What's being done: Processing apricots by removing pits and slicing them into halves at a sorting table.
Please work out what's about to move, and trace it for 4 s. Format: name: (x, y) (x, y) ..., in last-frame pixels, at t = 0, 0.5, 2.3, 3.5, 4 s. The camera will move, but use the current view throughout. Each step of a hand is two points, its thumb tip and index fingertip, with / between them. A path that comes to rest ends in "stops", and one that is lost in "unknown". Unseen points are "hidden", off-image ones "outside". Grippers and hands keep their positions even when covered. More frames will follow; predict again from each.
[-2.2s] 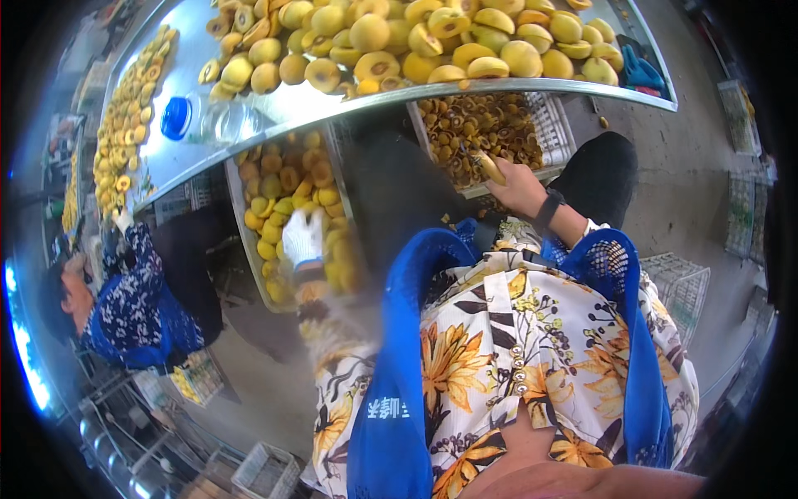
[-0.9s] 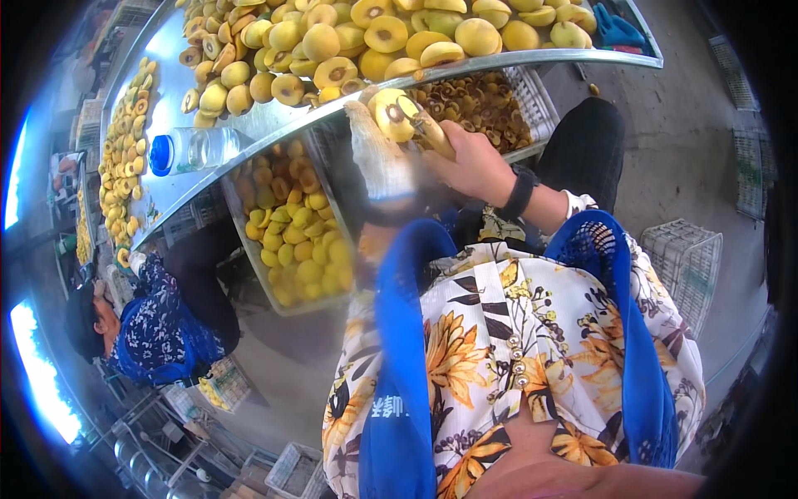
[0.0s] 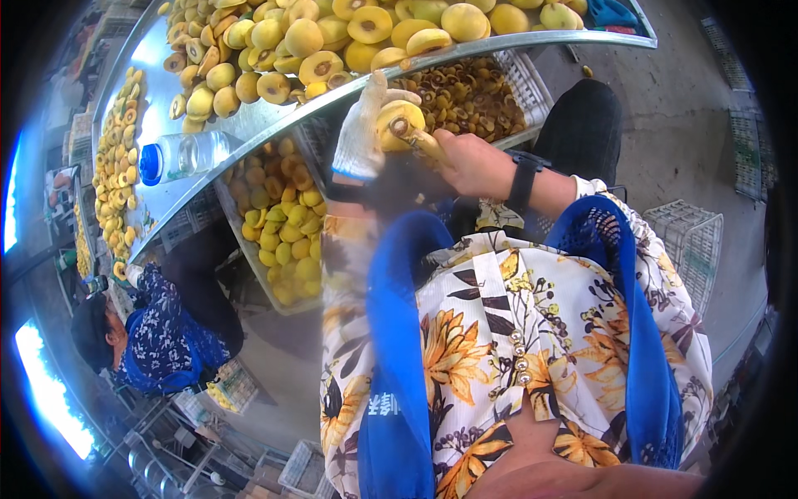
wooden-handled pitting knife: (425, 143) (423, 144) (455, 132) (448, 143) (460, 141)
yellow apricot half: (399, 125) (409, 117) (271, 272) hidden hidden
left hand: (365, 70)/(411, 95) (377, 84)/(405, 89) (256, 273)/(258, 268) (344, 257)/(336, 253) (346, 58)/(325, 50)
right hand: (434, 159)/(444, 144) (420, 170)/(422, 169) (448, 151)/(455, 151) (446, 161)/(454, 161) (454, 158)/(459, 150)

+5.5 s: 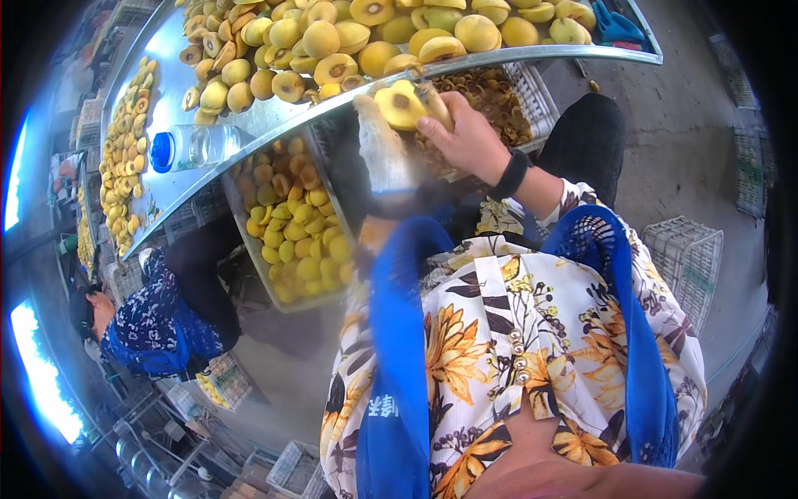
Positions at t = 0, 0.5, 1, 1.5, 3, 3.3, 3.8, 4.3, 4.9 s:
wooden-handled pitting knife: (433, 104) (425, 131) (429, 142) (428, 140) (419, 152) (413, 152) (412, 149) (429, 98) (431, 102)
yellow apricot half: (400, 105) (398, 112) (409, 118) (412, 111) (411, 121) (409, 123) (381, 131) (404, 127) (411, 132)
left hand: (369, 97)/(396, 80) (368, 93)/(400, 85) (375, 90)/(404, 87) (386, 85)/(409, 92) (384, 89)/(405, 95) (383, 89)/(404, 94) (339, 118)/(369, 110) (374, 107)/(391, 105) (383, 111)/(397, 110)
right hand: (423, 116)/(437, 103) (421, 149)/(439, 136) (437, 159)/(446, 151) (435, 159)/(438, 150) (419, 182)/(420, 181) (415, 184)/(410, 179) (409, 177)/(407, 171) (418, 124)/(421, 117) (420, 128)/(424, 122)

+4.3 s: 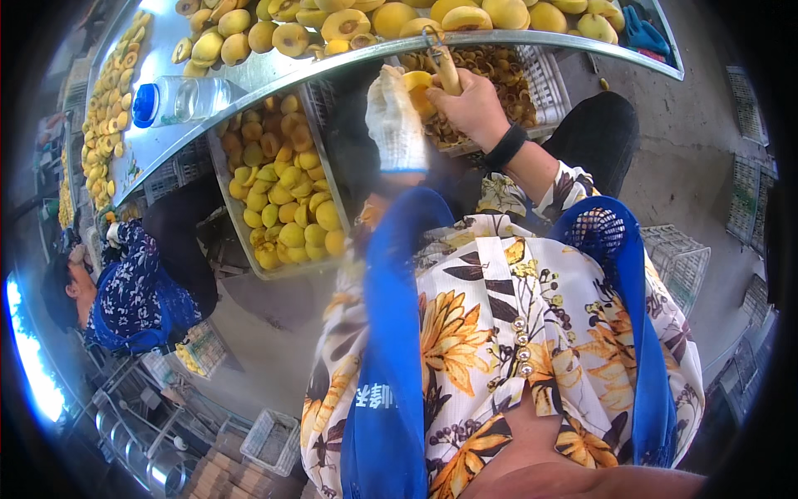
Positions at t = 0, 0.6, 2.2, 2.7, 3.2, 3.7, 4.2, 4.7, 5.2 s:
wooden-handled pitting knife: (445, 67) (449, 71) (475, 142) (473, 130) (461, 51) (436, 74) (439, 100) (437, 110) (438, 109)
yellow apricot half: hidden hidden hidden hidden (384, 61) (402, 74) (411, 75) (417, 87) (422, 72)
left hand: (388, 68)/(405, 68) (397, 73)/(410, 74) (295, 257)/(286, 251) outside (329, 26)/(400, 37) (378, 54)/(397, 41) (385, 54)/(400, 46) (389, 53)/(413, 54) (402, 63)/(407, 52)
right hand: (431, 92)/(433, 85) (434, 96)/(438, 91) (481, 150)/(482, 140) (474, 142)/(464, 117) (439, 72)/(449, 37) (421, 86)/(435, 71) (436, 114)/(452, 105) (446, 129)/(452, 119) unknown

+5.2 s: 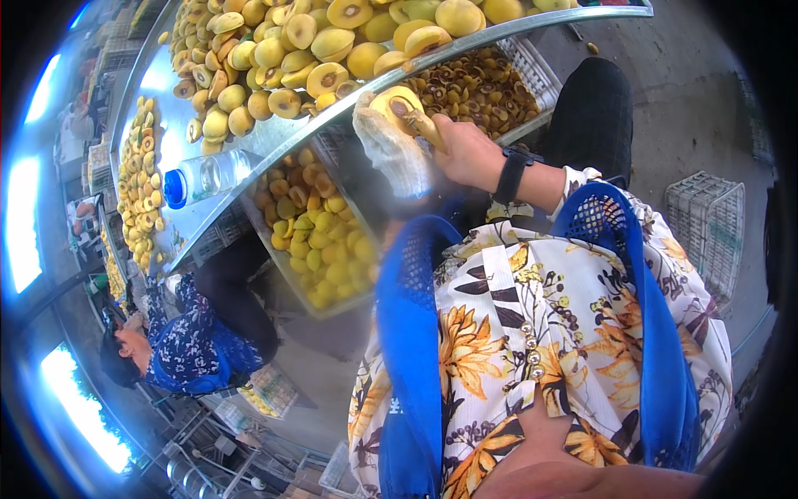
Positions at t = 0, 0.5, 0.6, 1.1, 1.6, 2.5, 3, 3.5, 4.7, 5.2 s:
wooden-handled pitting knife: (427, 135) (428, 134) (429, 135) (426, 138) (419, 128) (425, 135) (415, 148) (419, 158) (416, 147) (461, 127)
yellow apricot half: (397, 109) (404, 117) (404, 118) (406, 120) (397, 112) (403, 122) (392, 127) (408, 129) (357, 166) (340, 305)
left hand: (374, 107)/(379, 93) (374, 102)/(390, 89) (373, 99)/(389, 86) (374, 104)/(389, 95) (378, 105)/(394, 95) (372, 105)/(380, 96) (357, 116)/(378, 108) (375, 107)/(394, 105) (310, 167)/(335, 152) (328, 310)/(328, 304)

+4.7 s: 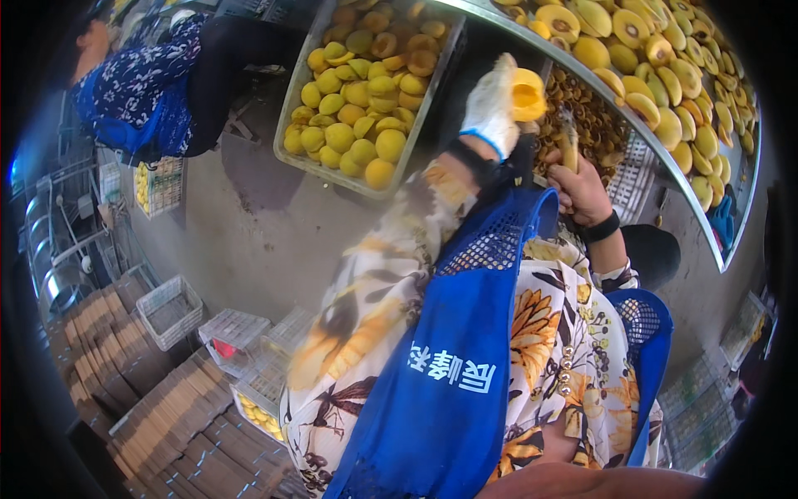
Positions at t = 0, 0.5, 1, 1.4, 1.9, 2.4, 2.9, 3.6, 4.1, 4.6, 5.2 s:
wooden-handled pitting knife: (569, 141) (589, 164) (588, 169) (586, 166) (582, 164) (581, 163) (575, 162) (580, 168) (583, 174) (572, 178) (576, 179)
yellow apricot half: (525, 96) (324, 166) hidden hidden hidden hidden hidden hidden hidden hidden hidden
left hand: (500, 51)/(518, 67) (309, 160)/(313, 154) (384, 114)/(367, 106) (382, 116)/(366, 105) (384, 126)/(375, 111) (380, 81)/(354, 70) (379, 83)/(354, 78) (423, 145)/(426, 118) (439, 99)/(417, 76) (438, 82)/(446, 63) (435, 82)/(421, 81)
right hand: (551, 166)/(549, 157) (572, 172)/(572, 167) (572, 175)/(572, 173) (569, 173)/(572, 174) (566, 170)/(567, 173) (564, 171)/(566, 173) (559, 168)/(560, 169) (564, 174)/(567, 176) (569, 180)/(570, 184) stops

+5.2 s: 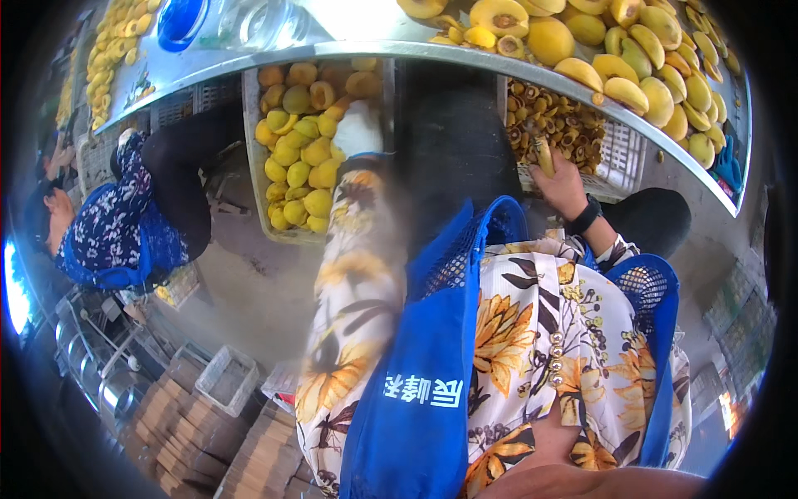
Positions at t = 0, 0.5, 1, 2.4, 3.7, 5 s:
wooden-handled pitting knife: (544, 155) (543, 159) (531, 163) (559, 100) (535, 133) (565, 151)
yellow apricot half: (499, 17) (499, 17) (499, 17) (552, 116) (549, 112) (294, 134)
left hand: (377, 106)/(364, 111) (349, 105)/(340, 93) (350, 89)/(344, 89) (526, 70)/(534, 72) (520, 59)/(530, 66) (273, 121)/(278, 119)
right hand: (531, 163)/(542, 156) (534, 169)/(542, 161) (529, 174)/(533, 152) (538, 109)/(547, 87) (526, 156)/(522, 147) (551, 167)/(547, 161)

